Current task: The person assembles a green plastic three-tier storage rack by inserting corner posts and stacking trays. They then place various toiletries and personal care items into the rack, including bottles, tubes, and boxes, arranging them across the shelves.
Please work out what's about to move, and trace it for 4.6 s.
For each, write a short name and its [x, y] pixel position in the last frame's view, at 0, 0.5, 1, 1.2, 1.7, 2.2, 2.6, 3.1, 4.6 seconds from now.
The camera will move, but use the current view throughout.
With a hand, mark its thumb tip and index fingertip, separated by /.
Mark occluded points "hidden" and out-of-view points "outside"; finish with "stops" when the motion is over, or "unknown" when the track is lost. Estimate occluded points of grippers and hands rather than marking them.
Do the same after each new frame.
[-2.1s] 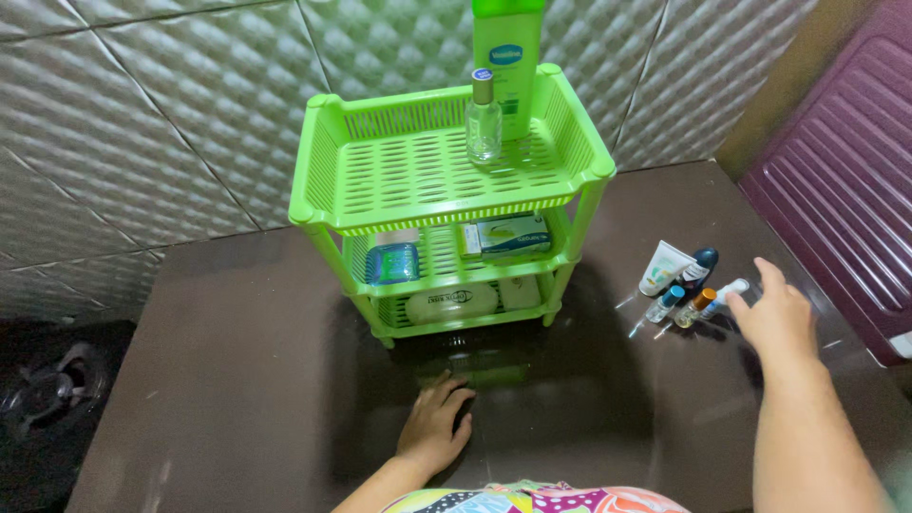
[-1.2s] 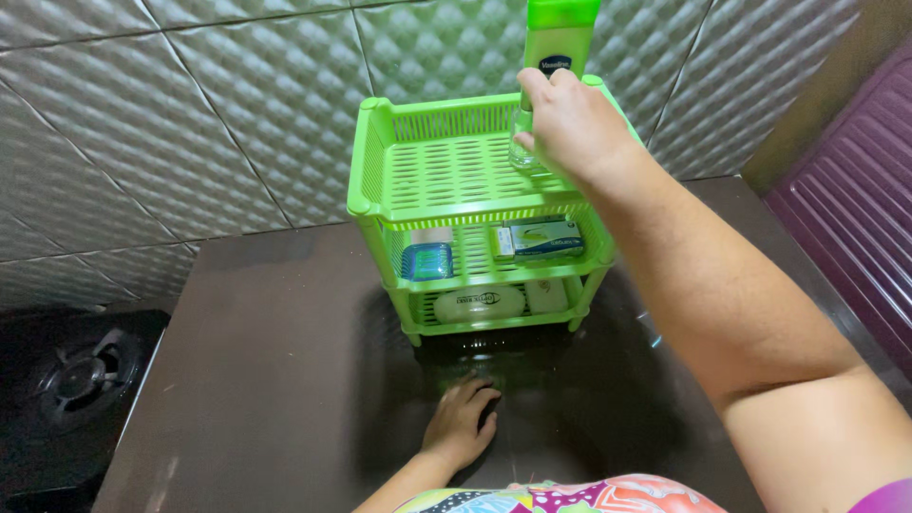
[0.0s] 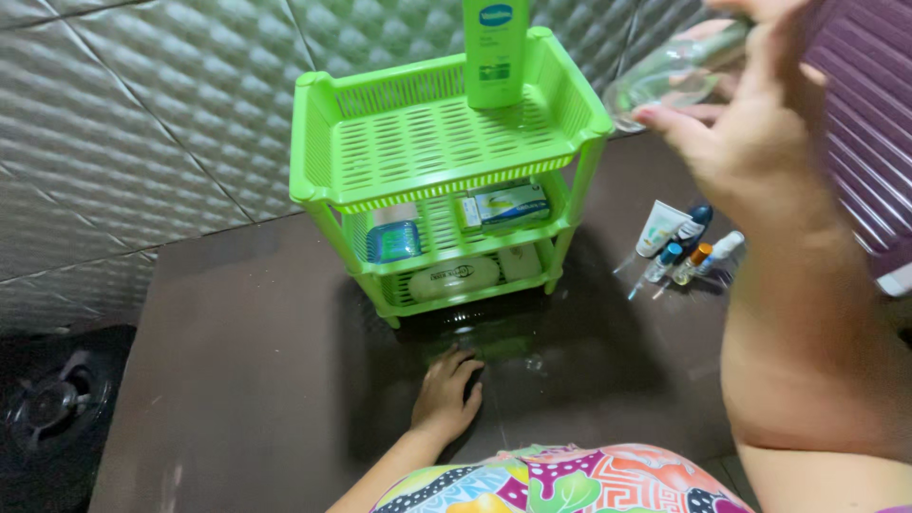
clear glass bottle with blue-topped cap: [673, 74] [751, 287] [724, 286] [723, 290] [715, 292] stops
green Vaseline lotion bottle: [494, 31] [494, 31] [494, 31] [494, 31] [494, 31] [494, 30] [496, 81] [497, 42] [742, 215]
right hand: [645, 118]/[722, 20] [726, 296]/[782, 257] [706, 297]/[748, 264] [706, 301]/[749, 268] [768, 235]/[819, 194] [499, 43]/outside [470, 65]/outside [479, 56]/outside [731, 233]/[746, 214]

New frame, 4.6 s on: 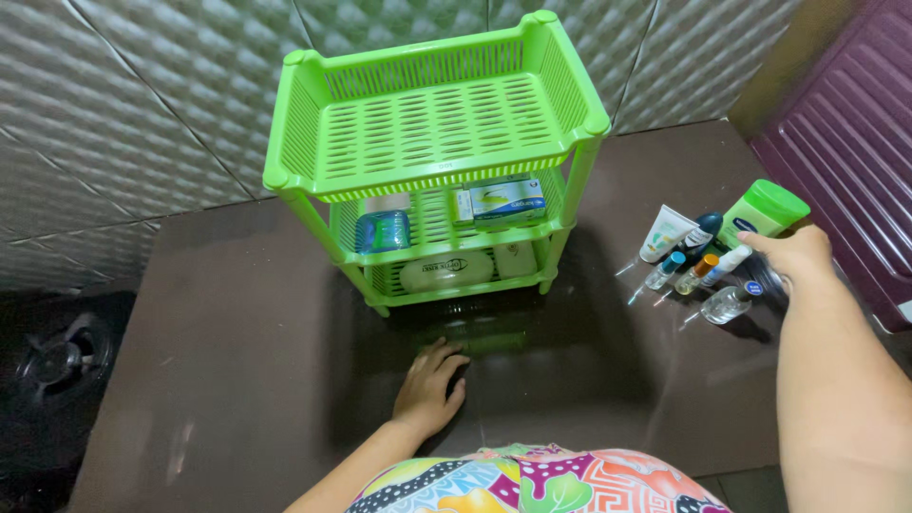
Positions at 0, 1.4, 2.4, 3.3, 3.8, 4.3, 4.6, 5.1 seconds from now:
blue and white box: [507, 200] [469, 183] [593, 341] [662, 319] [674, 335] stops
small yellow-green and white box: [463, 205] [463, 205] [463, 205] [455, 202] [520, 316] [582, 329] [668, 310] [667, 314]
left hand: [460, 384]/[463, 361] [454, 204]/[425, 193] [530, 354]/[530, 302] [464, 219]/[450, 191] [523, 346]/[522, 291] [546, 361]/[542, 310] [513, 305]/[510, 276] [477, 207]/[465, 184]
right hand: [743, 239]/[761, 219] [616, 341]/[612, 328] [595, 366]/[592, 330] [652, 342]/[656, 309] [570, 347]/[562, 327] [595, 333]/[590, 311] [678, 314]/[673, 293] [677, 317]/[677, 303]

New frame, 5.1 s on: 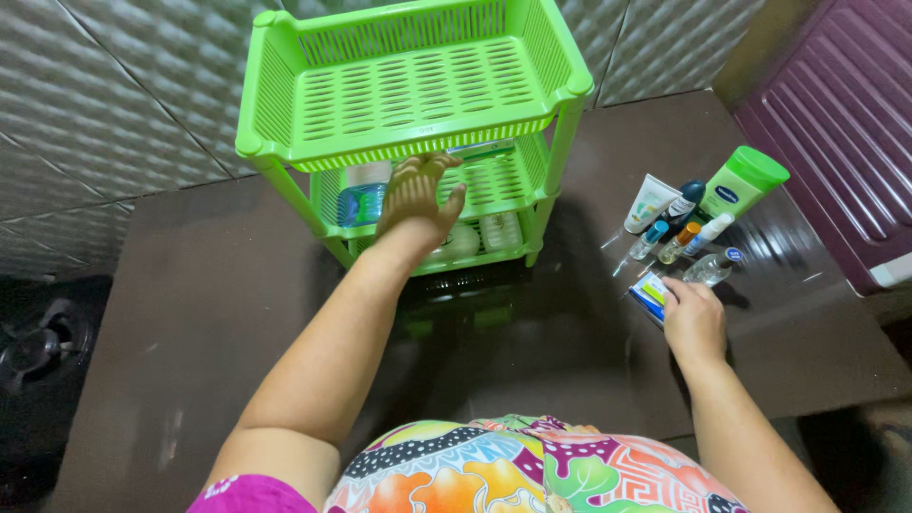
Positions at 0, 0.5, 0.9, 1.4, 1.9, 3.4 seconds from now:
flat green, blue and white box: [482, 150] [482, 154] [456, 164] [511, 326] [584, 285] [608, 245]
left hand: [463, 185]/[451, 162] [463, 163]/[449, 142] [437, 175]/[414, 168] [486, 344]/[487, 301] [492, 353]/[492, 315] [414, 220]/[383, 164]
right hand: [665, 293]/[666, 279] [666, 308]/[672, 289] [641, 301]/[641, 282] [531, 357]/[532, 308] [595, 308]/[594, 274] [578, 286]/[573, 269]

